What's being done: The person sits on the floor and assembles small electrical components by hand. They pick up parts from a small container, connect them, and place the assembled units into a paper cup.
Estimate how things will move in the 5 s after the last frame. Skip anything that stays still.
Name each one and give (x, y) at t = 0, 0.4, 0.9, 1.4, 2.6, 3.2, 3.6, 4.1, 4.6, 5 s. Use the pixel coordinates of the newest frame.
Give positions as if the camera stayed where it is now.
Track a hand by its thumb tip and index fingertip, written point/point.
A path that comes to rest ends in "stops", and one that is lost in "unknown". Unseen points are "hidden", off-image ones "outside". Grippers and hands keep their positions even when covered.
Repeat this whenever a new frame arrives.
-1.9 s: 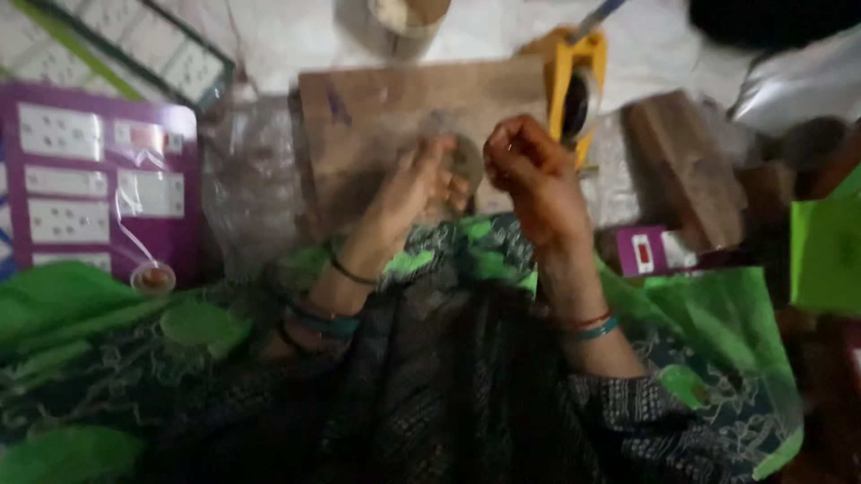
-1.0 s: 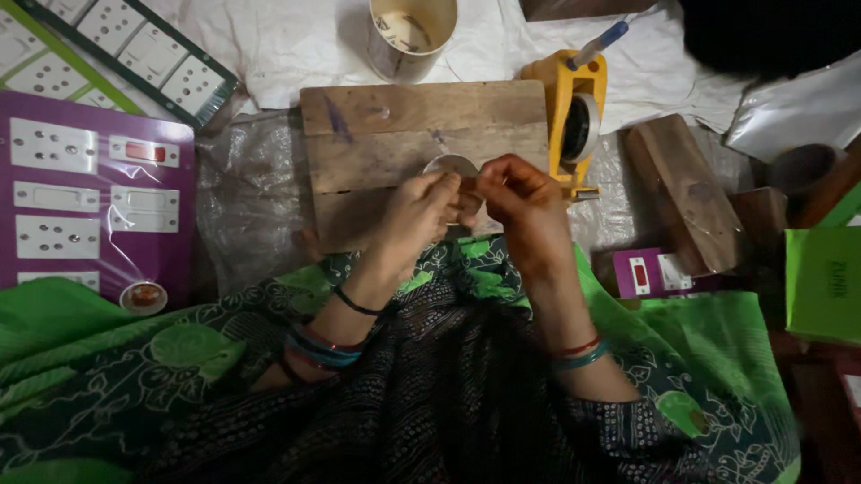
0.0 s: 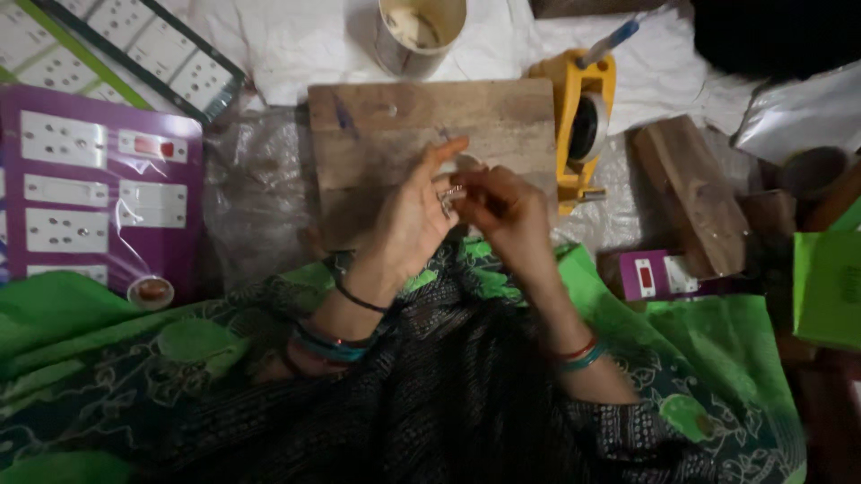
small white paper cup with purple label: (457, 171) (457, 171) (457, 171) (457, 171) (457, 171) (457, 171) (457, 171) (457, 171) (457, 171) (512, 187)
left hand: (425, 153)/(463, 145) (454, 180)/(469, 180) (466, 192)/(474, 196) (463, 182)/(466, 195) (459, 182)/(455, 186) (466, 178)/(460, 182) (468, 179)/(467, 189) (435, 145)/(455, 149) (444, 183)/(443, 158) (473, 206)/(486, 178)
right hand: (459, 205)/(459, 185) (465, 195)/(470, 188) (475, 180)/(478, 180) (475, 184)/(475, 171) (496, 181)/(493, 175) (475, 207)/(471, 187) (474, 191)/(477, 183) (499, 173)/(498, 174) (476, 198)/(471, 193) (466, 217)/(471, 210)

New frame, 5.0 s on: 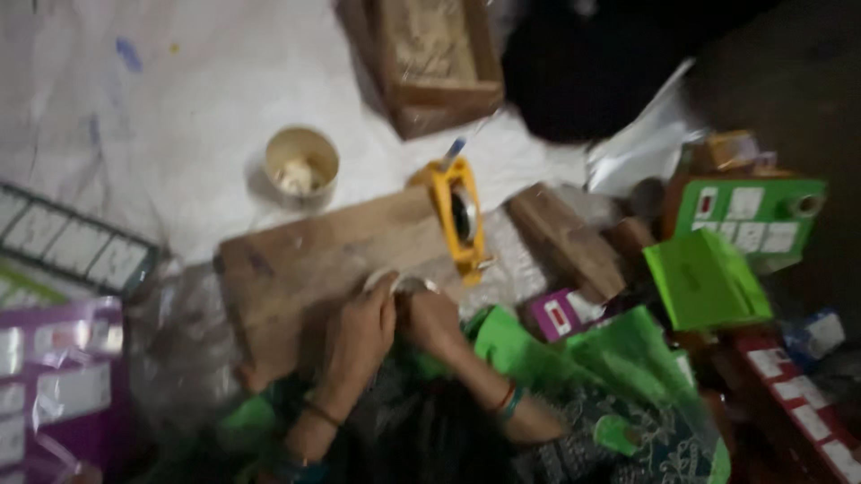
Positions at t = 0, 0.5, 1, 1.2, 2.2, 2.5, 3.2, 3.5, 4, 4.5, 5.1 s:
small white paper cup with purple label: (390, 286) (384, 290) (398, 296) (391, 308) (371, 288) (365, 292) (370, 284) (348, 273) (378, 302) (381, 309) (368, 284)
left hand: (391, 301)/(395, 274) (415, 296)/(416, 274) (386, 292)/(389, 266) (380, 291)/(378, 266) (348, 270)/(344, 256) (344, 280)/(340, 260) (346, 284)/(376, 284) (295, 261)/(339, 261) (356, 281)/(373, 294) (368, 294)/(376, 293) (321, 269)/(364, 274)
right hand: (394, 311)/(397, 303) (399, 298)/(405, 293) (399, 300)/(397, 296) (409, 297)/(407, 294) (424, 284)/(424, 282) (370, 283)/(376, 260) (390, 294)/(388, 272) (433, 271)/(420, 264) (388, 325)/(387, 316) (370, 325)/(373, 308) (429, 299)/(421, 289)

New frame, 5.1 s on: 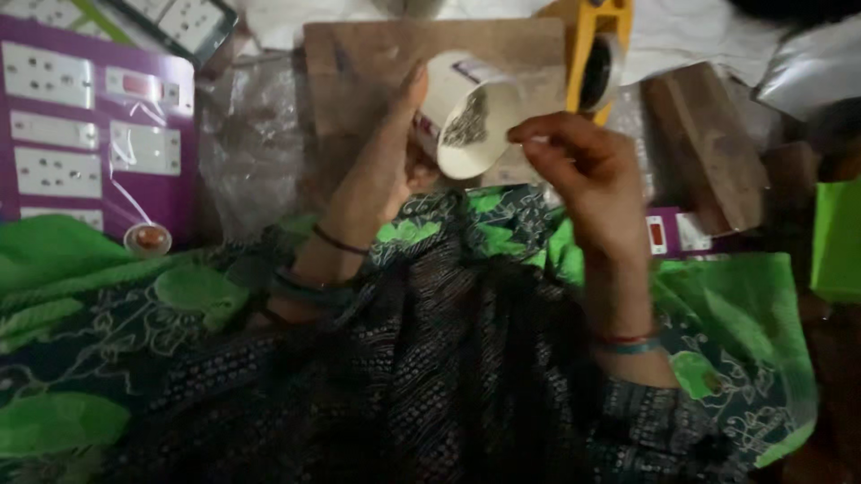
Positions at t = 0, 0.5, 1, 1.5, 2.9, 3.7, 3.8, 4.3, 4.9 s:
small white paper cup with purple label: (465, 116) (479, 112) (480, 113) (486, 131) (456, 145) (477, 157) (475, 151) (462, 130) (460, 114)
left hand: (414, 81)/(458, 109) (434, 79)/(457, 126) (434, 86)/(474, 98) (465, 109)/(487, 103) (426, 119)/(439, 126) (461, 123)/(467, 153) (458, 117)/(464, 154) (423, 94)/(447, 145) (411, 97)/(466, 123)
right hand: (528, 159)/(522, 145) (480, 174)/(479, 129) (486, 182)/(487, 133) (473, 186)/(475, 175) (458, 188)/(454, 183) (465, 189)/(470, 176) (465, 185)/(470, 177) (570, 138)/(561, 136) (548, 115)/(548, 109)

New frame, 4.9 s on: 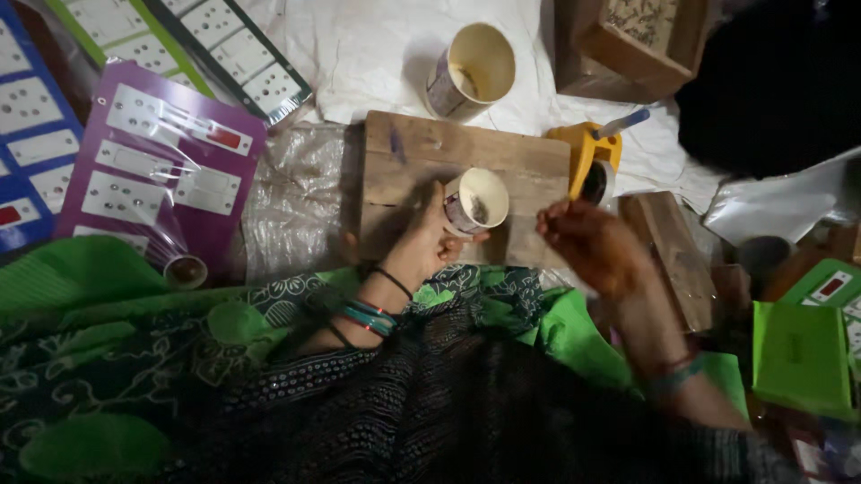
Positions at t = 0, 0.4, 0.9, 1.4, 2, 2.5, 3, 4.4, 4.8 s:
small white paper cup with purple label: (475, 202) (490, 198) (493, 189) stops
left hand: (436, 181)/(480, 210) (460, 191)/(462, 193) (402, 122)/(439, 121) (414, 127)/(464, 128) (446, 180)/(480, 178) (440, 186)/(462, 189) (462, 205)/(469, 209) (481, 189)/(473, 191) (483, 189)/(475, 192)
right hand: (556, 219)/(556, 214) (512, 39)/(508, 18) unknown

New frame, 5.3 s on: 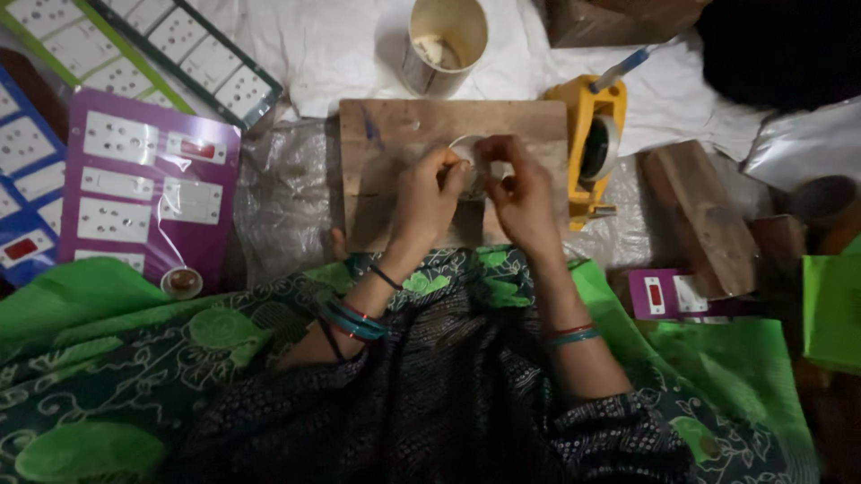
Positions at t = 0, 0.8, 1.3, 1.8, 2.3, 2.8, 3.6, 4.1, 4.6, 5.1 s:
left hand: (465, 163)/(457, 166) (464, 160)/(457, 163) (466, 161)/(457, 165) (465, 159)/(458, 162) (466, 158)/(459, 163) (459, 150)/(468, 164) (433, 141)/(462, 123) (471, 175)/(475, 154) (480, 187)/(486, 171) (478, 192)/(480, 173)
right hand: (486, 183)/(480, 155) (480, 182)/(472, 157) (485, 176)/(477, 158) (483, 176)/(477, 155) (480, 170)/(476, 159) (480, 173)/(479, 156) (447, 198)/(451, 187) (476, 176)/(485, 175) (484, 180)/(495, 155) (490, 180)/(495, 151)

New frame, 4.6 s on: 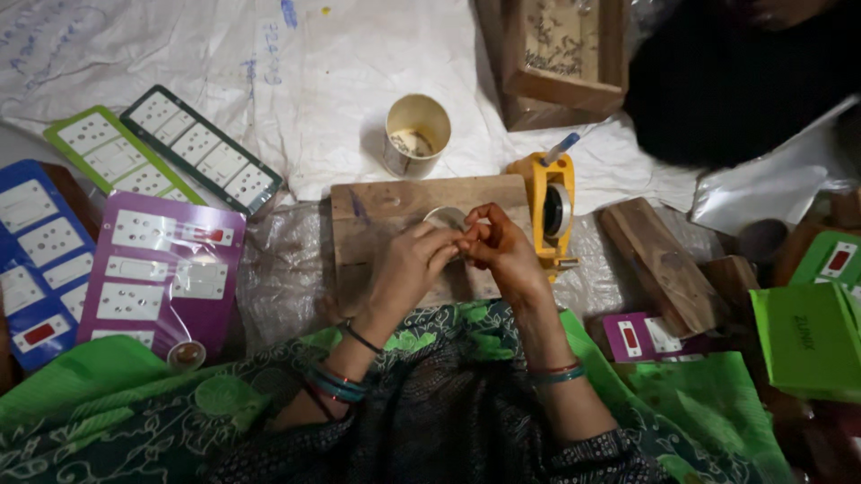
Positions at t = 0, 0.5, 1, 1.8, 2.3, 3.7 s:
left hand: (456, 251)/(461, 237) (455, 255)/(455, 239) (453, 239)/(446, 239) (450, 243)/(445, 245) (446, 240)/(441, 240) (443, 232)/(440, 234)
right hand: (460, 244)/(468, 222) (465, 244)/(467, 219) (466, 237)/(467, 231) (469, 241)/(466, 233) (459, 243)/(450, 228) (469, 238)/(459, 219)

